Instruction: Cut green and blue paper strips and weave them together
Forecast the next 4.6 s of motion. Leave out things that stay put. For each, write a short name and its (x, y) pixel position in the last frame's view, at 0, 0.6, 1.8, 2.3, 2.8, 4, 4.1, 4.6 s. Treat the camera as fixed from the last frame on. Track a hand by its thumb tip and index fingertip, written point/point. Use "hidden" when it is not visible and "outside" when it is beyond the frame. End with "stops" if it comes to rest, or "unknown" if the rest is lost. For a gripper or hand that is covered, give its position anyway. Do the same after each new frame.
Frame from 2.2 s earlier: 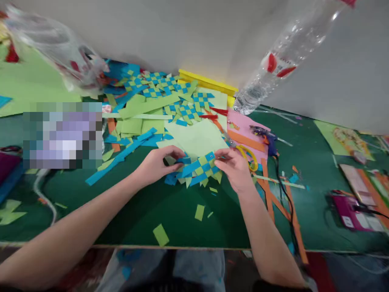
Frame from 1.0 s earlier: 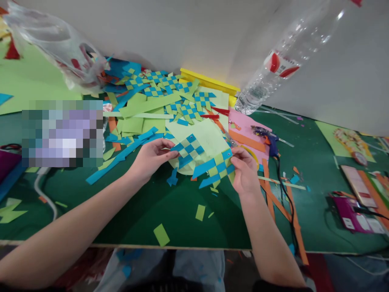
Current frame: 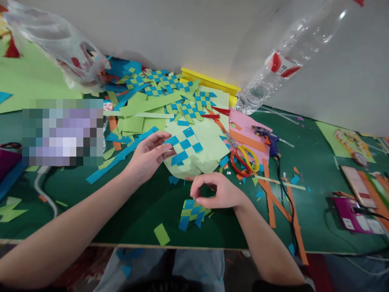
blue and pale green woven paper piece: (184, 144) (155, 124) (140, 122) stops
blue and green woven paper piece with blue tails: (194, 212) (196, 212) (177, 162) (151, 150) (136, 146) stops
light green paper sheet: (205, 144) (205, 144) (205, 144) (205, 144) (205, 144) (202, 139) (202, 138) (202, 125)
left hand: (173, 145)/(169, 137) (147, 128)/(137, 123) (170, 146)/(172, 146) (142, 135)/(148, 136) (176, 152)/(180, 145) (179, 158)/(184, 141) (180, 156)/(185, 136) (182, 157)/(187, 146)
right hand: (197, 200)/(193, 199) (195, 200)/(190, 199) (214, 159)/(212, 154) (203, 166)/(206, 153) (197, 175)/(192, 163) (213, 160)/(209, 159) (216, 158)/(211, 160) (226, 150)/(222, 150)

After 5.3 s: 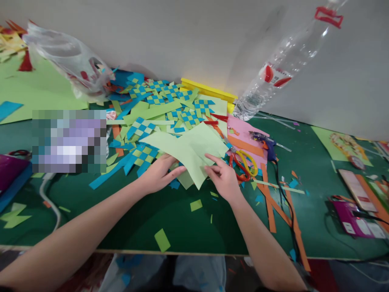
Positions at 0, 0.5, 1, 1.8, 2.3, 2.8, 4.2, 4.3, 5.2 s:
light green paper sheet: (181, 152) (173, 164) (172, 155) (184, 153) (235, 140) (258, 171) (229, 157) (230, 157) (240, 163)
left hand: (185, 166)/(189, 158) (192, 186)/(195, 156) (186, 174)/(191, 150) (187, 170)/(186, 165) (192, 172)/(193, 173) (197, 182)/(194, 178) (193, 174)/(185, 179) (193, 174)/(185, 178) (193, 179)/(183, 179)
right hand: (204, 167)/(203, 155) (205, 170)/(200, 167) (202, 172)/(199, 165) (187, 189)/(189, 174) (204, 166)/(196, 159) unknown

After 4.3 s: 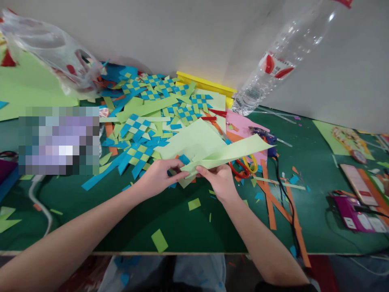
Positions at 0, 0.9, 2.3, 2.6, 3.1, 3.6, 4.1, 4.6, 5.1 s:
light green paper sheet: (228, 154) (239, 160) (222, 157) (217, 158) (213, 161) (211, 164) (206, 164) (197, 147) (162, 150)
left hand: (190, 173)/(182, 176) (190, 177)/(180, 178) (192, 181)/(185, 186) (190, 182)/(182, 186) (189, 184)/(185, 187) (187, 186)/(178, 190) (182, 183)/(175, 187) (159, 142)/(155, 150) (187, 173)/(181, 181)
right hand: (197, 167)/(197, 164) (194, 170)/(195, 163) (200, 165)/(201, 164) (202, 164)/(201, 165) (207, 161)/(205, 161) (212, 157)/(211, 159) (233, 147)/(225, 156) (229, 148)/(226, 155) (199, 165)/(200, 167)

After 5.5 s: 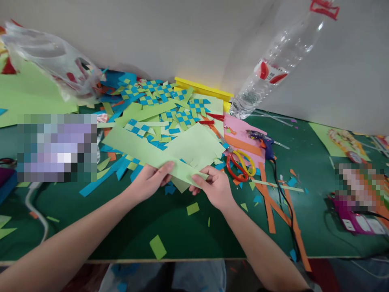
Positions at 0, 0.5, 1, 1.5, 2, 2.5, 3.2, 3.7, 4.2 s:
light green paper sheet: (154, 155) (177, 156) (186, 148) (184, 163) (177, 161) (169, 161) (161, 161) stops
red and yellow handled scissors: (236, 161) (236, 161) (236, 161) (236, 159) (234, 159) (242, 149) (225, 171) (216, 172) (219, 172)
left hand: (173, 161)/(162, 181) (144, 138)/(147, 152) (142, 141)/(142, 128) (179, 170)/(186, 158) (171, 161)/(179, 158) (169, 159)/(174, 150) (174, 164)/(186, 161) (171, 165)/(187, 162) (171, 165)/(187, 163)
right hand: (193, 176)/(196, 180) (204, 167)/(207, 169) (218, 155)/(218, 161) (234, 153)/(238, 149) (233, 161)/(239, 157) (240, 157)/(250, 148) (231, 181)/(230, 165) (223, 180)/(221, 165) (227, 181)/(224, 166)

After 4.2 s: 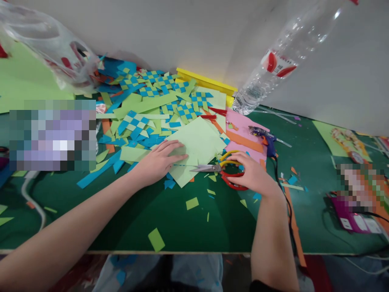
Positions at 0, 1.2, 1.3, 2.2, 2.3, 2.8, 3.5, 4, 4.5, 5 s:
light green paper sheet: (161, 157) (161, 157) (162, 157) (171, 161) (171, 160) (173, 150) (176, 152) (178, 156) stops
red and yellow handled scissors: (220, 168) (203, 167) (204, 168) (212, 166) (216, 164) (236, 159) (227, 160) (216, 164) (212, 165) (207, 167)
left hand: (170, 160)/(187, 157) (168, 158)/(187, 158) (168, 158)/(187, 158) (173, 156)/(191, 150) (175, 156)/(191, 150) (169, 152)/(179, 145) (166, 152)/(180, 146) (168, 154)/(185, 149) (169, 160)/(189, 159) (167, 159)/(189, 158)
right hand: (227, 177)/(225, 162) (211, 176)/(212, 161) (211, 177)/(211, 162) (218, 176)/(218, 162) (222, 174)/(222, 160) (238, 169)/(240, 155) (231, 169)/(232, 156) (221, 174)/(222, 159) (219, 175)/(216, 158) (216, 175)/(213, 159)

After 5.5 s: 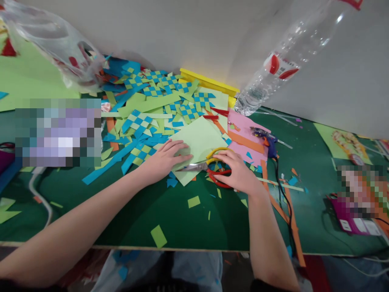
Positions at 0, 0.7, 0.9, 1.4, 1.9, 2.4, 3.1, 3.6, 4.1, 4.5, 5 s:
red and yellow handled scissors: (206, 165) (206, 165) (211, 167) (213, 168) (216, 166) (210, 163) (208, 164) (205, 165) (204, 166) (213, 166) (214, 166)
left hand: (172, 158)/(192, 158) (172, 157)/(192, 156) (176, 153)/(191, 151) (176, 161)/(189, 161) (178, 158)/(193, 157) (172, 158)/(188, 158) (172, 159)/(188, 158) (173, 159)/(188, 158) (175, 158)/(190, 157) (178, 160)/(183, 160) (181, 164)/(188, 156)
right hand: (215, 175)/(212, 159) (215, 177)/(212, 160) (219, 176)/(216, 161) (221, 177)/(219, 161) (223, 175)/(222, 160) (219, 172)/(215, 157) (216, 173)/(212, 158) (213, 174)/(209, 160) (213, 175)/(209, 161) (220, 175)/(218, 161) (220, 174)/(219, 160)

